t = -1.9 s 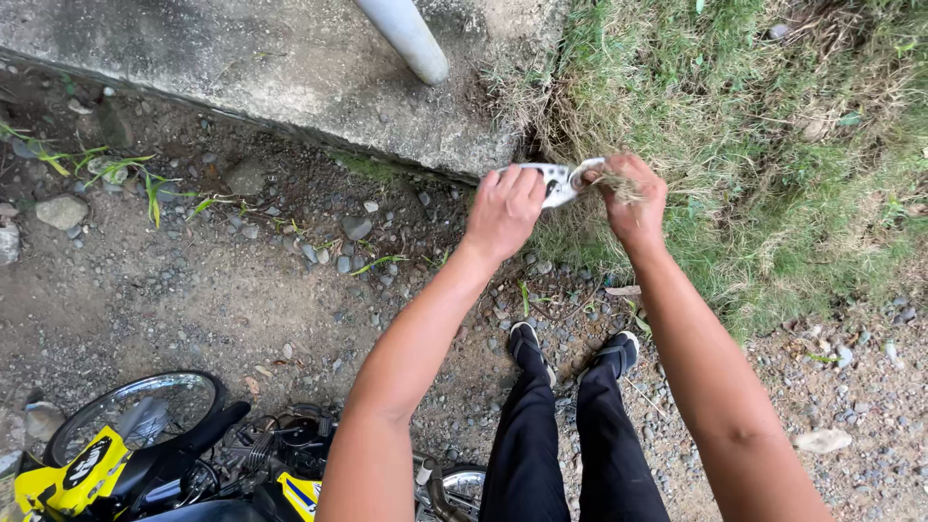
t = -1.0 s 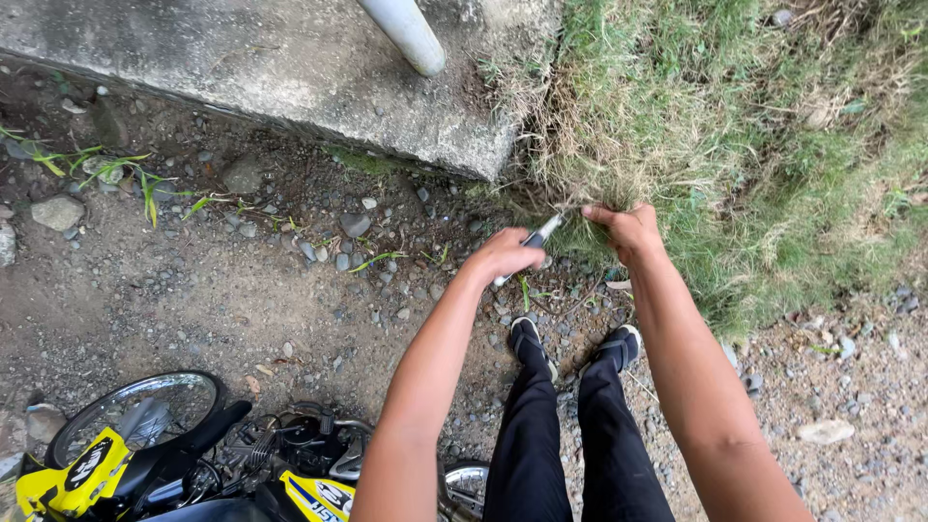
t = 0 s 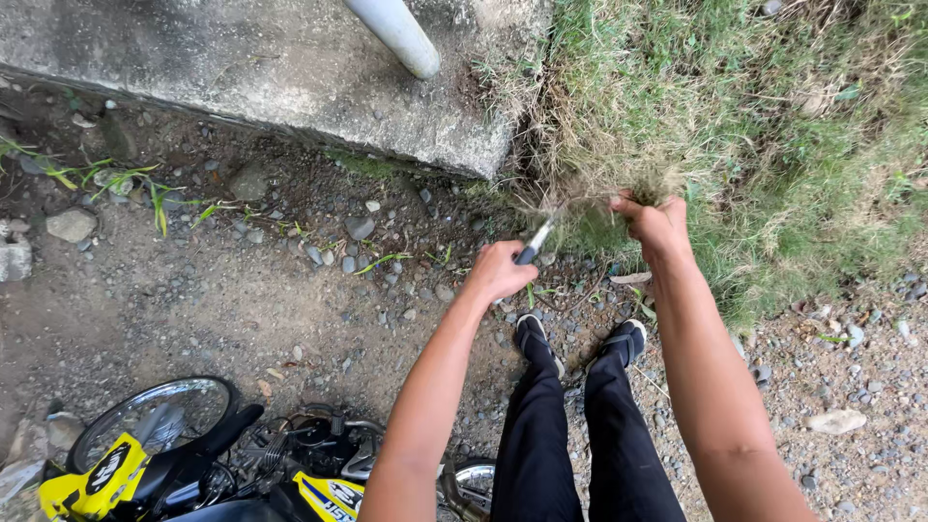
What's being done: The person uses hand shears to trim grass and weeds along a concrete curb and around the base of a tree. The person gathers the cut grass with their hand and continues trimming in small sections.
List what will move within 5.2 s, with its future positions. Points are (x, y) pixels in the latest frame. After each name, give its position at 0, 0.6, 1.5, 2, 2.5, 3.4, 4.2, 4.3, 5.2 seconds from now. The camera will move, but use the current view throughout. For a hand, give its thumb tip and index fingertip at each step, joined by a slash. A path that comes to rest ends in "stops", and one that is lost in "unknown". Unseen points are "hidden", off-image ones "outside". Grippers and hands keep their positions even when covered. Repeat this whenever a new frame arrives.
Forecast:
silver and black pruning shears: (534, 246) (583, 228) (563, 195) (481, 241) (553, 168) (551, 248) (588, 217) (584, 217) (576, 258)
bunch of dry grass clippings: (650, 187) (668, 198) (622, 150) (529, 177) (606, 182) (629, 197) (655, 196) (673, 202) (757, 202)
left hand: (526, 276)/(520, 273) (575, 250)/(571, 246) (566, 225)/(555, 223) (491, 290)/(462, 238) (538, 172)/(537, 165) (559, 254)/(560, 259) (594, 234)/(590, 231) (588, 241)/(583, 237) (582, 281)/(573, 280)
right hand: (613, 203)/(622, 197) (640, 213)/(641, 210) (601, 168)/(600, 164) (547, 179)/(537, 148) (603, 164)/(600, 157) (608, 206)/(605, 216) (632, 202)/(628, 218) (646, 205)/(639, 217) (714, 189)/(710, 200)

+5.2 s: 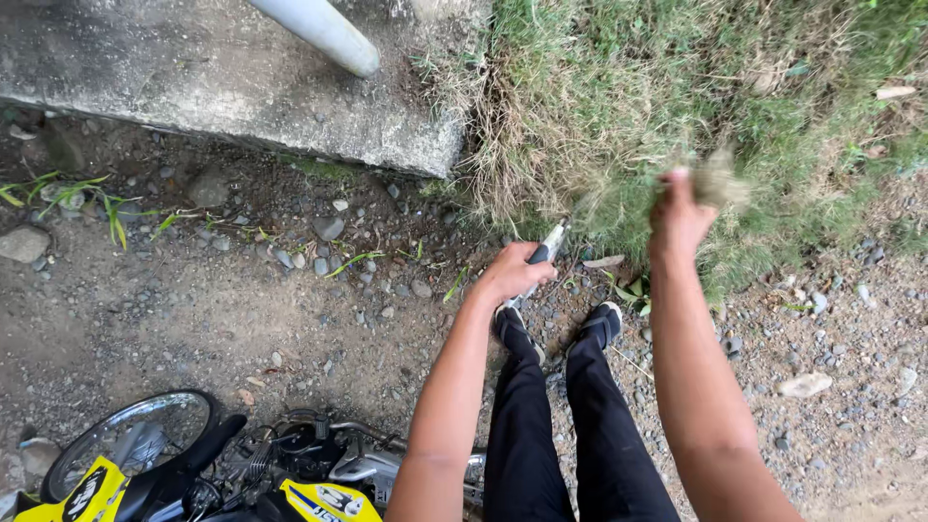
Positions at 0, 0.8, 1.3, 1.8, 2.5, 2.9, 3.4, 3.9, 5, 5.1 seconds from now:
silver and black pruning shears: (545, 251) (570, 210) (577, 206) (497, 282) (548, 240) (582, 216) (562, 234) (580, 200) (582, 220) (567, 231)
bunch of dry grass clippings: (715, 183) (634, 160) (653, 164) (563, 196) (656, 179) (648, 165) (607, 144) (677, 162) (690, 174) (698, 183)
left hand: (552, 274)/(544, 273) (579, 219)/(581, 222) (589, 218)/(586, 223) (507, 300)/(497, 304) (559, 258)/(550, 254) (594, 219)/(594, 222) (569, 252)/(570, 248) (593, 211)/(583, 218) (587, 241)/(572, 242) (581, 250)/(575, 243)
right hand: (672, 173)/(670, 184) (606, 171)/(612, 173) (618, 168)/(617, 171) (562, 208)/(560, 189) (623, 178)/(624, 179) (616, 177)/(616, 178) (603, 164)/(619, 153) (657, 173)/(655, 172) (662, 184)/(665, 184) (663, 187)/(665, 188)

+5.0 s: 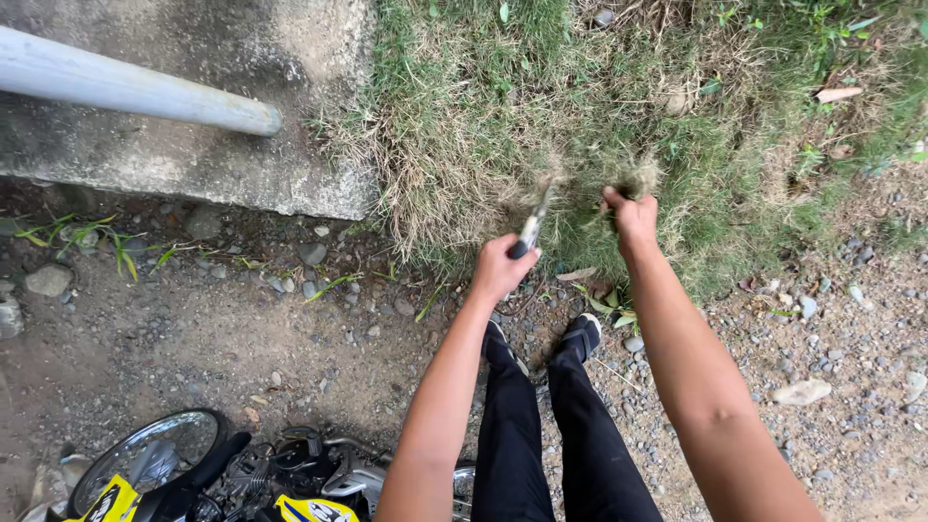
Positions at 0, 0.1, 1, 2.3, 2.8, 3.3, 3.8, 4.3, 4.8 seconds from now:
silver and black pruning shears: (528, 233) (508, 248) (550, 239) (567, 233) (582, 221) (534, 242) (560, 188) (575, 201) (612, 196)
bunch of dry grass clippings: (635, 175) (643, 184) (614, 176) (672, 176) (637, 163) (612, 140) (631, 116) (671, 140) (708, 170)
left hand: (533, 255)/(522, 256) (520, 266)/(519, 259) (556, 257)/(551, 259) (577, 232)/(575, 241) (588, 218)/(590, 221) (543, 253)/(548, 247) (570, 191)/(570, 197) (583, 212)/(589, 216) (603, 216)/(603, 212)
right hand: (607, 188)/(611, 188) (608, 192)/(612, 192) (592, 192)/(594, 197) (637, 176)/(639, 177) (615, 177)/(619, 167) (590, 151)/(598, 135) (609, 133)/(609, 130) (647, 150)/(672, 140) (673, 178)/(677, 174)

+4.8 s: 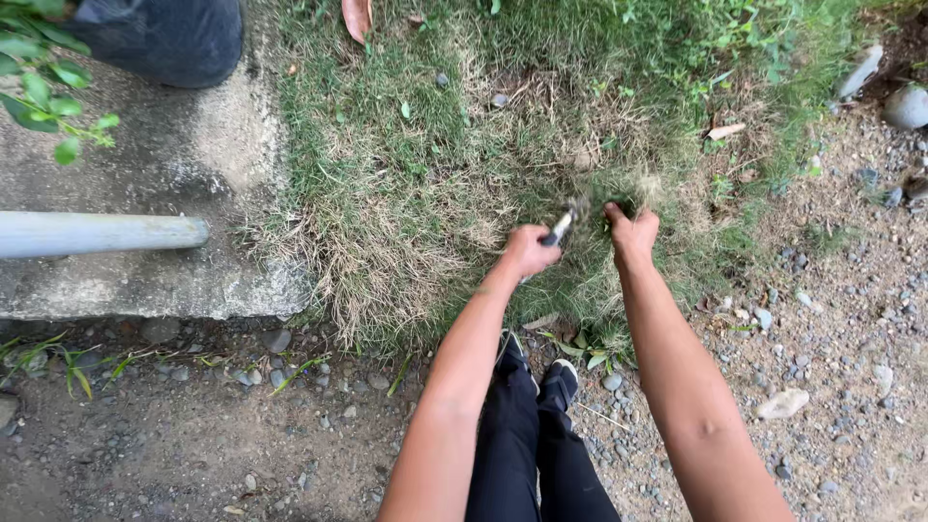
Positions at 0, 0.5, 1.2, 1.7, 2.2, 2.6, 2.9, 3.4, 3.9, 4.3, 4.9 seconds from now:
silver and black pruning shears: (557, 231) (501, 245) (486, 235) (458, 192) (418, 55) (447, 32) (419, 54) (410, 17) outside outside (397, 4)
bunch of dry grass clippings: (639, 191) (615, 197) (545, 128) outside outside outside outside outside outside outside outside
left hand: (552, 251)/(552, 246) (515, 262)/(514, 263) (503, 247)/(504, 238) (471, 191)/(469, 194) (450, 98)/(399, 61) (467, 52)/(438, 29) (449, 82)/(400, 66) (430, 45)/(395, 32) outside (433, 15)/outside (419, 52)/(372, 9)
right hand: (610, 204)/(613, 199) (587, 206)/(587, 208) (518, 158)/(515, 159) (510, 11)/outside outside outside outside outside outside outside outside

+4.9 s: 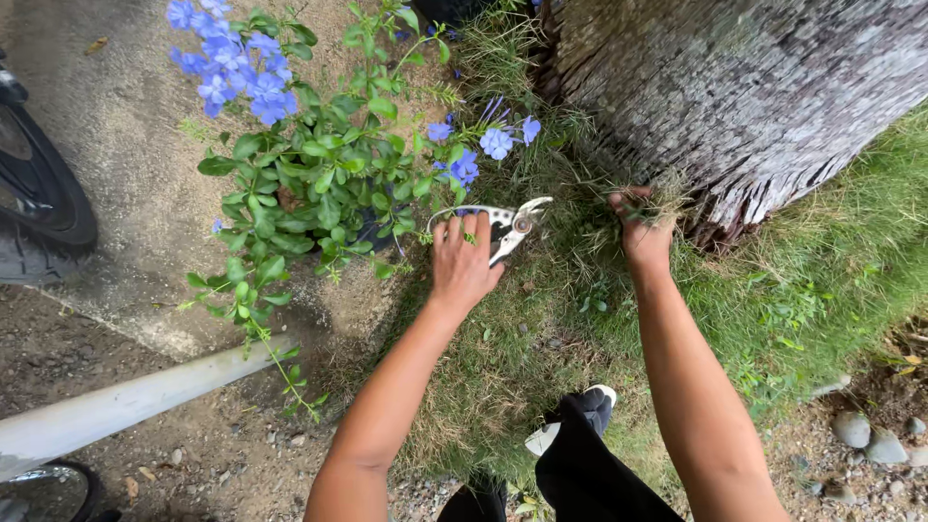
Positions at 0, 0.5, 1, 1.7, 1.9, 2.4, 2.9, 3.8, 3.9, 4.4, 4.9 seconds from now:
silver and black pruning shears: (500, 228) (506, 280) (517, 201) (525, 207) (517, 214) (504, 246) (515, 192) (558, 195) (556, 213) (539, 227) (594, 211)
bunch of dry grass clippings: (660, 200) (569, 192) (615, 172) (561, 183) (575, 188) (684, 206) (552, 199) (598, 211) (593, 215) (736, 211) (638, 232)
left hand: (496, 269)/(479, 221) (489, 294)/(488, 267) (514, 240)/(507, 188) (523, 236)/(520, 203) (510, 231)/(509, 205) (495, 262)/(492, 227) (507, 216)/(511, 173) (549, 208)/(560, 191) (547, 209)/(555, 201) (523, 240)/(529, 225) (571, 226)/(590, 197)
right hand: (617, 198)/(635, 192) (559, 210)/(594, 186) (587, 200)/(593, 182) (566, 210)/(583, 208) (577, 217)/(585, 209) (669, 218)/(666, 207) (588, 207)/(587, 192) (629, 233)/(629, 222) (630, 237)/(632, 213) (720, 214)/(724, 195) (663, 257)/(669, 252)

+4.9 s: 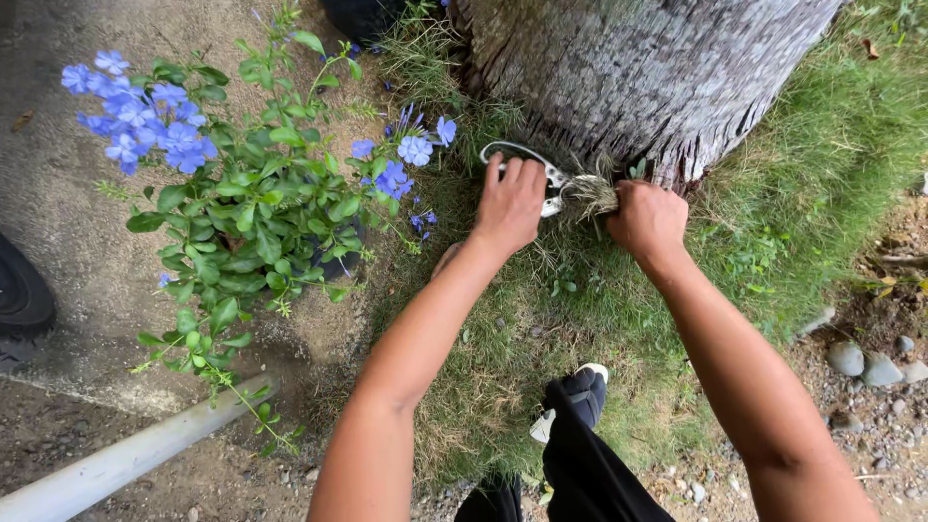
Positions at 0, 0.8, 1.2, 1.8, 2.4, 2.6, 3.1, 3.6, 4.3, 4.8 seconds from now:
silver and black pruning shears: (541, 183) (441, 229) (458, 229) (443, 217) (470, 190) (471, 193) (463, 233) (453, 254) (441, 203) (426, 167)
bunch of dry grass clippings: (592, 193) (492, 181) (451, 166) (473, 109) (490, 80) (488, 91) (478, 114) (448, 207) (438, 134) (424, 122)
left hand: (522, 203)/(533, 169) (463, 242)/(452, 222) (466, 199)/(464, 196) (455, 215)/(461, 208) (475, 177)/(487, 179) (479, 187)/(488, 179) (484, 229)/(485, 221) (459, 231)/(457, 223) (456, 219)/(409, 194) (450, 199)/(422, 170)
right hand: (621, 213)/(626, 207) (525, 161)/(521, 149) (482, 152)/(473, 140) (474, 142)/(495, 145) (484, 125)/(484, 118) (482, 130)/(488, 121) (522, 107)/(507, 90) (493, 195)/(480, 177) (458, 140)/(444, 131) (432, 142)/(422, 125)

